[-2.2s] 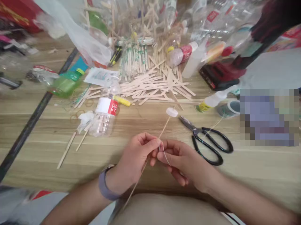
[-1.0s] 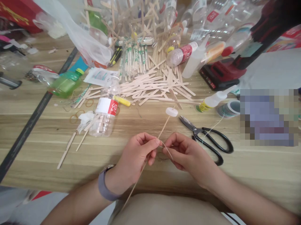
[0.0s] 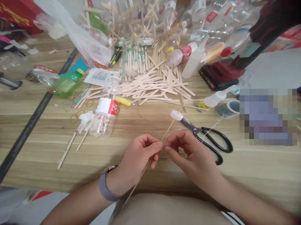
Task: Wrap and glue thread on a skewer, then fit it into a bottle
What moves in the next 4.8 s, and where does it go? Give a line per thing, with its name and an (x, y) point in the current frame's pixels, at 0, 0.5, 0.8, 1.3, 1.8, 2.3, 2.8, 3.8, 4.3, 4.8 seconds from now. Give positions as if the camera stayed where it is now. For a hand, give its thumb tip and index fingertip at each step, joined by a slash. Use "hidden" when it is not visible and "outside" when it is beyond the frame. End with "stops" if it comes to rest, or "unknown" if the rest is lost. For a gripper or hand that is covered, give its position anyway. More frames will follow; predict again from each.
wooden skewer with white bottle cap: (150, 160) (151, 160) (151, 159) (150, 160) (150, 162) (150, 161) (153, 161) (157, 172) (152, 168) (155, 167)
left hand: (165, 143)/(160, 148) (164, 143)/(160, 148) (164, 143)/(159, 149) (166, 142)/(159, 148) (166, 143)/(160, 148) (166, 143)/(161, 147) (163, 146)/(165, 146) (161, 150)/(160, 150) (153, 142)/(153, 141) (154, 139)/(159, 136)
right hand: (166, 146)/(169, 146) (164, 145)/(171, 144) (163, 146)/(164, 147) (167, 149)/(163, 153) (168, 147)/(166, 154) (164, 145)/(162, 147) (163, 144)/(166, 144) (162, 153)/(166, 149) (165, 149)/(165, 159) (166, 150)/(168, 160)

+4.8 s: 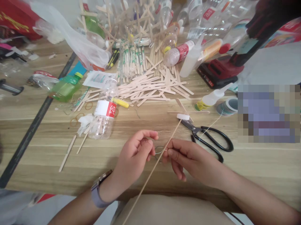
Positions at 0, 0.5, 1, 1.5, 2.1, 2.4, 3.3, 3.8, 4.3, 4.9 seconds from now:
wooden skewer with white bottle cap: (154, 168) (159, 167) (156, 168) (154, 166) (153, 166) (155, 166) (159, 164) (157, 164) (161, 163) (166, 166)
piece of thin beige thread: (160, 153) (165, 153) (166, 151) (166, 149) (165, 147) (164, 145) (164, 147) (163, 147) (164, 147) (169, 149)
left hand: (152, 140)/(157, 137) (164, 151)/(167, 153) (163, 153)/(167, 153) (161, 148)/(164, 152) (160, 143)/(160, 149) (159, 143)/(160, 147) (160, 146)/(162, 150) (159, 143)/(160, 148) (161, 141)/(156, 147) (168, 143)/(164, 150)
right hand: (164, 151)/(166, 161) (163, 150)/(170, 161) (165, 151)/(171, 162) (165, 152)/(172, 163) (170, 147)/(166, 153) (169, 147)/(165, 147) (170, 147)/(162, 148) (171, 149)/(160, 148) (174, 148)/(164, 153) (175, 152)/(160, 159)

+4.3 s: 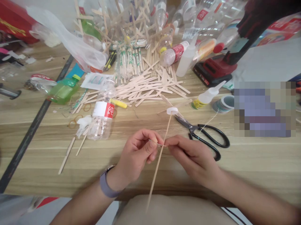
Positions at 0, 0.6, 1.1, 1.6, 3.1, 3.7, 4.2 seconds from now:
wooden skewer with white bottle cap: (159, 161) (163, 163) (166, 165) (162, 160) (162, 153) stops
piece of thin beige thread: (161, 145) (166, 147) (170, 152) (167, 147) (166, 132) (163, 131) (162, 131)
left hand: (159, 140)/(153, 146) (164, 141)/(161, 148) (169, 147)/(164, 155) (166, 142)/(162, 149) (162, 130)/(164, 136) (157, 125)/(156, 129) (157, 130)/(161, 131)
right hand: (171, 146)/(162, 151) (172, 149)/(158, 157) (175, 150)/(163, 162) (174, 149)/(159, 154) (171, 133)/(164, 138) (169, 133)/(163, 133) (167, 131)/(163, 136)

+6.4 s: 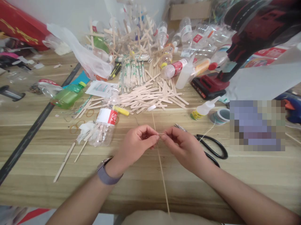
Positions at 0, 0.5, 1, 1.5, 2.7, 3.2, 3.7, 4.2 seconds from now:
wooden skewer with white bottle cap: (160, 161) (159, 161) (161, 161) (160, 160) (155, 160) (153, 160) stops
piece of thin beige thread: (160, 134) (161, 134) (162, 135) (161, 140) (167, 143) (167, 142) (168, 144) (166, 142)
left hand: (158, 136)/(157, 139) (160, 136)/(158, 138) (159, 137)/(157, 139) (157, 139)/(155, 137) (149, 136)/(157, 136) (148, 135)/(155, 137) (148, 134)/(155, 135) (147, 135)/(153, 134)
right hand: (162, 136)/(163, 143) (160, 135)/(162, 144) (162, 138)/(162, 145) (162, 143)/(161, 148) (160, 130)/(157, 131) (156, 131)/(153, 133) (157, 133)/(154, 135) (161, 129)/(161, 132)

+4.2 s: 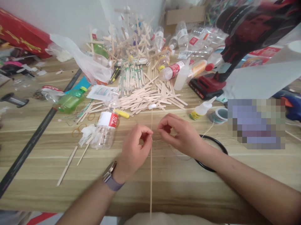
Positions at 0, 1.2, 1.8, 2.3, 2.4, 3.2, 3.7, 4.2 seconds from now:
wooden skewer with white bottle cap: (151, 160) (156, 160) (155, 160) (156, 160) (156, 160) (155, 160) (158, 160) (169, 163)
piece of thin beige thread: (166, 142) (154, 137) (154, 138) (154, 137) (154, 136) (154, 136) (153, 134) (157, 135)
left hand: (147, 137)/(152, 135) (153, 134)/(148, 133) (152, 137)/(147, 134) (150, 136)/(151, 132) (149, 136)/(153, 130) (149, 134)/(151, 133) (149, 130)/(151, 132) (154, 132)/(155, 135)
right hand: (161, 131)/(161, 133) (156, 135)/(156, 138) (157, 137)/(156, 140) (158, 137)/(160, 141) (158, 137)/(160, 141) (159, 132)/(157, 133) (164, 129)/(163, 133) (166, 127)/(167, 129)

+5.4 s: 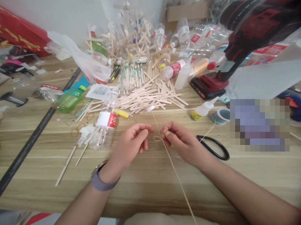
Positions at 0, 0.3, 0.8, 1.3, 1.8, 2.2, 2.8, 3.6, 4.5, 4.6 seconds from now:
piece of thin beige thread: (158, 138) (161, 142) (159, 138) (161, 140) (160, 144) (160, 144) (161, 141) (161, 142) stops
left hand: (148, 130)/(152, 130) (165, 141)/(159, 149) (157, 135)/(159, 136) (158, 136)/(156, 150) (157, 148)/(155, 154) (155, 148)/(151, 154) (155, 140)/(157, 143) (154, 139)/(158, 139) (155, 141)/(161, 141) (156, 142)/(161, 142)
right hand: (163, 131)/(164, 136) (162, 136)/(163, 139) (164, 134)/(163, 137) (163, 136)/(163, 140) (163, 140)/(163, 143) (163, 142)/(163, 146) (163, 134)/(168, 135) (169, 137)/(169, 144) stops

